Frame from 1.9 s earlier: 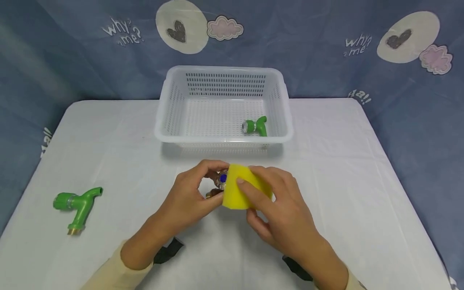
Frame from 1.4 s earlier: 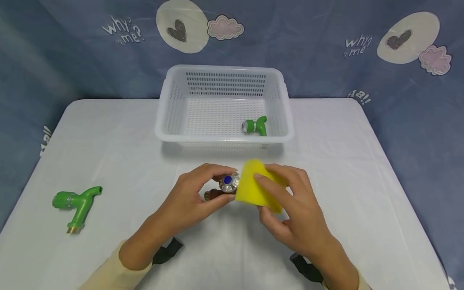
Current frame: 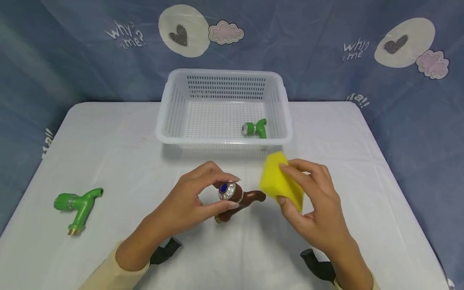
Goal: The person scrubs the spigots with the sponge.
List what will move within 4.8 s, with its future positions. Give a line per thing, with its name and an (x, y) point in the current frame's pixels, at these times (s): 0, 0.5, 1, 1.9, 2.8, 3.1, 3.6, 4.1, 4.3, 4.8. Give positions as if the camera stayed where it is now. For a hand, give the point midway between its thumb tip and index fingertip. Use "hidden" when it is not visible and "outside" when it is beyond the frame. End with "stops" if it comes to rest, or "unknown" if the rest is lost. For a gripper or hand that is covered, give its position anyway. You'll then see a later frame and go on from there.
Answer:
brown spigot: (238, 198) (233, 211) (234, 213) (228, 195) (237, 214) (238, 203) (244, 207) (235, 209) (233, 208) (248, 213)
yellow sponge: (281, 181) (258, 195) (257, 195) (251, 205) (250, 194) (269, 184) (270, 185) (257, 196) (258, 200) (261, 194)
left hand: (230, 194) (225, 206) (225, 207) (218, 185) (218, 193) (221, 195) (227, 205) (226, 206) (228, 209) (231, 207)
right hand: (272, 184) (247, 200) (248, 200) (243, 206) (241, 198) (260, 186) (263, 181) (244, 196) (243, 203) (250, 196)

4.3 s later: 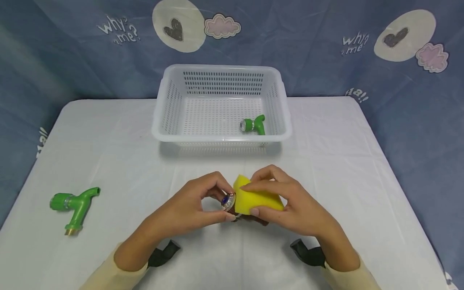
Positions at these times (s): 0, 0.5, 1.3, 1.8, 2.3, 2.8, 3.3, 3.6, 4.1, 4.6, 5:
brown spigot: (232, 206) (247, 211) (249, 217) (250, 222) (250, 223) (249, 222) (247, 212) (247, 211) (241, 196) (225, 145) (223, 104)
yellow sponge: (257, 197) (260, 192) (262, 200) (263, 207) (267, 212) (265, 207) (274, 202) (273, 205) (273, 202) (275, 199) (280, 199)
left hand: (227, 207) (229, 205) (230, 209) (232, 214) (233, 216) (231, 216) (227, 209) (225, 207) (217, 193) (200, 146) (201, 103)
right hand: (242, 201) (249, 193) (253, 194) (251, 203) (255, 206) (255, 202) (267, 199) (264, 205) (264, 204) (263, 199) (270, 196)

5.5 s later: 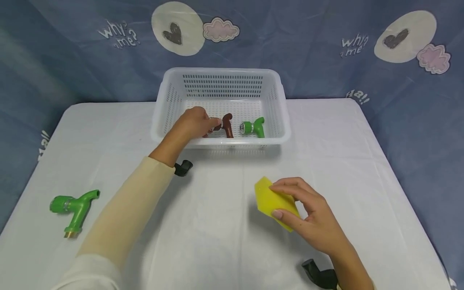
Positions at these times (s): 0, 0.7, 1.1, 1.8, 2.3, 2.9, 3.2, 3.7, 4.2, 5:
yellow sponge: (276, 203) (273, 202) (274, 202) (273, 203) (274, 201) (271, 202) (270, 202) (270, 203) (264, 203) (230, 203)
green spigot: (75, 208) (75, 208) (75, 208) (75, 208) (75, 208) (75, 208) (75, 208) (67, 210) (128, 196) (201, 199)
left hand: (208, 127) (207, 127) (210, 125) (211, 122) (206, 104) (118, 152) (73, 187) (63, 207) (136, 194) (211, 200)
right hand: (265, 200) (263, 199) (262, 200) (262, 200) (264, 195) (262, 196) (261, 197) (261, 197) (254, 198) (213, 209)

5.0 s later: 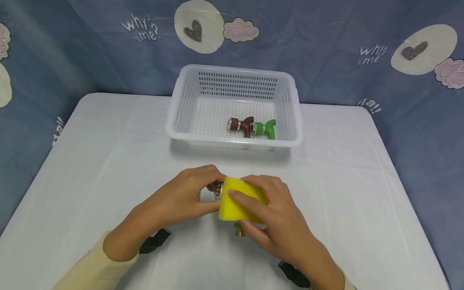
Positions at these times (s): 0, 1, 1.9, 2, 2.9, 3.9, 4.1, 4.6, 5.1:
yellow sponge: (243, 201) (254, 209) (262, 208) (269, 203) (275, 200) (271, 196) (285, 193) (263, 199) (281, 199)
green spigot: (220, 194) (235, 193) (240, 199) (240, 200) (244, 204) (241, 202) (241, 198) (238, 199) (242, 192)
left hand: (222, 197) (225, 195) (223, 195) (223, 195) (225, 199) (230, 199) (229, 198) (234, 198) (229, 193)
right hand: (226, 206) (242, 212) (250, 212) (256, 208) (259, 206) (259, 200) (271, 194) (250, 202) (267, 201)

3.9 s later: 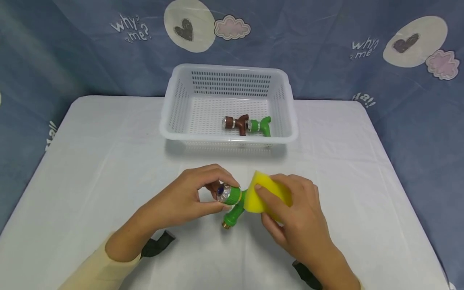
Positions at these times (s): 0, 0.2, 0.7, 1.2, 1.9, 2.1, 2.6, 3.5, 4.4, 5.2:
yellow sponge: (267, 193) (280, 190) (258, 197) (277, 196) (276, 195) (282, 190) (254, 193) (266, 192) (279, 192) (281, 193)
green spigot: (236, 200) (235, 196) (230, 197) (234, 190) (233, 182) (233, 183) (227, 188) (237, 184) (245, 194) (246, 193)
left hand: (226, 198) (224, 197) (230, 196) (224, 192) (221, 182) (219, 184) (225, 190) (229, 190) stops
right hand: (254, 198) (267, 191) (245, 200) (263, 198) (263, 197) (266, 194) (240, 197) (252, 196) (263, 196) (270, 196)

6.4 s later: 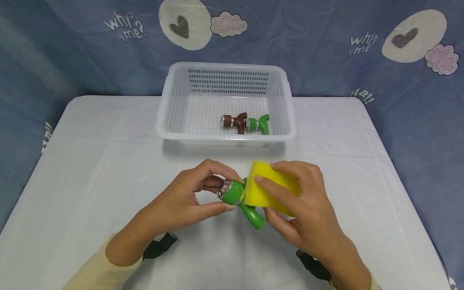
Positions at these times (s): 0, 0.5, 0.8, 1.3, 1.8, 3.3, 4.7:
yellow sponge: (271, 188) (266, 190) (276, 186) (270, 192) (284, 196) (277, 190) (257, 198)
green spigot: (240, 197) (237, 197) (243, 199) (240, 195) (245, 202) (236, 189) (221, 157)
left hand: (226, 194) (230, 194) (229, 196) (230, 196) (229, 199) (217, 181) (197, 158)
right hand: (254, 192) (254, 195) (259, 190) (255, 196) (267, 199) (266, 198) (247, 202)

